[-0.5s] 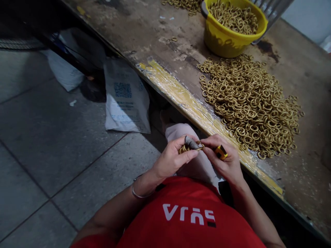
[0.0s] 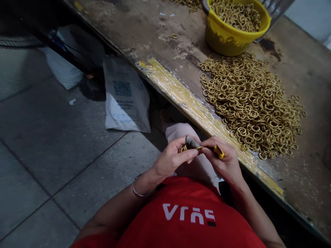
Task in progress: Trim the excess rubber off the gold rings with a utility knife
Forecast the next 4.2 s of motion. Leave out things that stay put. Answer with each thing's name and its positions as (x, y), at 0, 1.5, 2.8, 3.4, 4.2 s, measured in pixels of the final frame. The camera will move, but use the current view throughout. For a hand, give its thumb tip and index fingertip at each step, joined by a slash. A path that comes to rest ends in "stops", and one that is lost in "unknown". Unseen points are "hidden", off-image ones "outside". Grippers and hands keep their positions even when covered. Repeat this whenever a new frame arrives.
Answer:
yellow utility knife: (219, 152) (209, 155) (231, 135) (222, 148) (220, 150)
handful of gold rings: (183, 149) (184, 152) (194, 152) (189, 158) (191, 163)
gold ring: hidden hidden hidden (207, 142) (202, 150)
left hand: (198, 151)/(198, 148) (198, 149)/(195, 153) (199, 142)/(197, 149) (202, 148)/(204, 147) (205, 157)/(203, 160)
right hand: (202, 150)/(198, 150) (205, 154)/(199, 148) (234, 141)/(231, 139) (211, 142)/(209, 146) (206, 148)/(202, 150)

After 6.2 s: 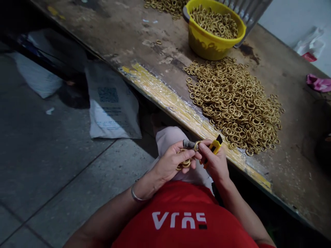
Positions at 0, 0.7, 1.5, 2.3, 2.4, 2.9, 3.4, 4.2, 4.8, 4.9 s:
yellow utility knife: (214, 149) (199, 155) (224, 134) (217, 148) (217, 148) (203, 154) (228, 142) (220, 139) (205, 149) (205, 149)
gold ring: hidden hidden hidden (201, 146) (200, 147) (199, 146) (195, 160) (193, 153) stops
left hand: (198, 151)/(197, 152) (194, 153)/(190, 158) (214, 175)/(215, 167) (202, 146)/(198, 149) (200, 148)/(198, 151) (198, 150)/(193, 156) (196, 163)/(191, 167) (196, 153)/(194, 153) (197, 158)/(194, 157) (197, 158)/(193, 157)
right hand: (200, 144)/(197, 148) (200, 152)/(194, 149) (229, 138)/(226, 134) (203, 146)/(200, 147) (203, 147)/(200, 146) (205, 153)/(198, 148) (230, 145)/(225, 140) (216, 140)/(215, 139) (199, 149)/(198, 148) (198, 150)/(196, 148)

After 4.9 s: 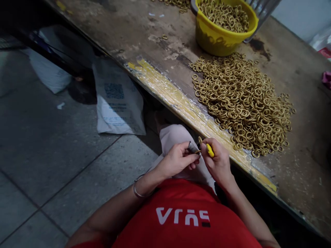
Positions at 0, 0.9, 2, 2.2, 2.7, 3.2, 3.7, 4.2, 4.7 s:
yellow utility knife: (209, 149) (202, 156) (212, 148) (211, 147) (208, 151) (201, 153) (235, 142) (234, 141) (246, 142)
handful of gold rings: hidden hidden (179, 148) hidden hidden hidden hidden (213, 148) (214, 135)
gold ring: (200, 140) (200, 146) (196, 147) (196, 146) (193, 144) (198, 147) (208, 149) hidden hidden
left hand: (201, 158)/(197, 156) (194, 154)/(194, 157) (190, 151)/(190, 147) (192, 153)/(190, 148) (193, 149)/(193, 154) (196, 151)/(195, 155) (208, 152)/(202, 156) (229, 141)/(218, 146) (224, 141)/(221, 136)
right hand: (203, 149)/(201, 148) (205, 154)/(200, 152) (202, 145)/(201, 147) (201, 143)/(202, 148) (201, 150)/(197, 150) (206, 154)/(200, 151) (237, 145)/(233, 141) (240, 147)/(236, 144) (240, 132)/(234, 139)

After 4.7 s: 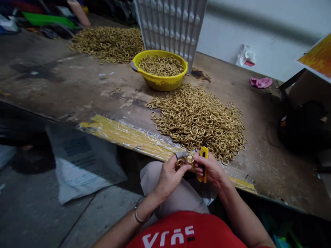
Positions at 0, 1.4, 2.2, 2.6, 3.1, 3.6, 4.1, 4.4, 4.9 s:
yellow utility knife: (204, 161) (188, 172) (195, 160) (198, 163) (193, 167) (183, 173) (206, 158) (201, 156) (199, 172)
handful of gold rings: (179, 163) (171, 175) (168, 175) (166, 175) (164, 177) (165, 176) (166, 176) (166, 187) (167, 191)
gold ring: (190, 159) (182, 166) hidden hidden hidden hidden hidden hidden hidden
left hand: (189, 166)/(187, 161) (183, 173)/(182, 173) (171, 167)/(167, 170) (178, 172)/(175, 169) (177, 175)/(177, 178) (175, 176)/(175, 181) (177, 175)/(173, 177) (176, 173)/(175, 178) (178, 176)/(178, 179)
right hand: (194, 156)/(196, 160) (190, 168)/(189, 170) (202, 163)/(197, 161) (185, 162)/(188, 166) (181, 169)/(185, 177) (190, 168)/(187, 169) (207, 159)/(207, 160) (205, 161)/(204, 159) (187, 180)/(190, 184)

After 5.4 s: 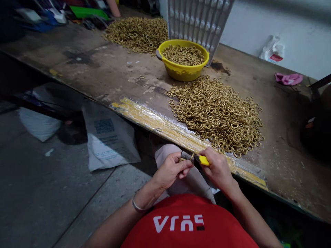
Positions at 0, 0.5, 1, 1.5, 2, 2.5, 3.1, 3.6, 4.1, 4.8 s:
yellow utility knife: (204, 161) (194, 159) (219, 152) (216, 149) (202, 151) (201, 150) (194, 159) (205, 140) (201, 150) (199, 150)
handful of gold rings: (181, 161) (178, 159) (179, 161) (181, 163) (175, 156) (176, 158) (174, 157) (173, 164) (170, 159) (171, 161)
gold ring: (192, 158) (187, 152) (181, 154) hidden hidden hidden hidden hidden hidden hidden
gold ring: hidden hidden hidden (200, 151) (189, 155) (188, 155) (187, 152) (186, 156) hidden hidden
left hand: (194, 162)/(190, 164) (186, 159)/(183, 165) (184, 155)/(180, 156) (192, 152)/(187, 156) (188, 156)/(185, 156) (189, 158)/(187, 158) (187, 155)/(184, 158) (184, 158)/(183, 160) (183, 159)/(179, 159) (187, 158)/(184, 160)
right hand: (201, 158)/(198, 159) (196, 154)/(196, 156) (221, 154)/(220, 155) (205, 148)/(206, 156) (190, 149)/(191, 153) (189, 152)/(186, 154) (199, 157)/(190, 150) (206, 145)/(202, 148) (186, 152)/(184, 150) (185, 153)/(186, 155)

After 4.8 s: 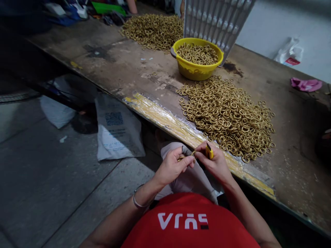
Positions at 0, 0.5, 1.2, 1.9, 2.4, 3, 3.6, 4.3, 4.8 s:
yellow utility knife: (209, 152) (200, 159) (217, 133) (210, 145) (203, 156) (197, 155) (215, 131) (228, 139) (216, 143)
left hand: (196, 157)/(192, 160) (194, 155)/(191, 159) (190, 155)/(187, 158) (195, 151)/(195, 149) (193, 153)/(189, 157) (191, 157)/(188, 161) (218, 184)/(215, 181) (210, 158)/(206, 158) (201, 150)/(198, 151)
right hand: (195, 153)/(195, 155) (202, 158)/(194, 153) (220, 136)/(217, 133) unknown

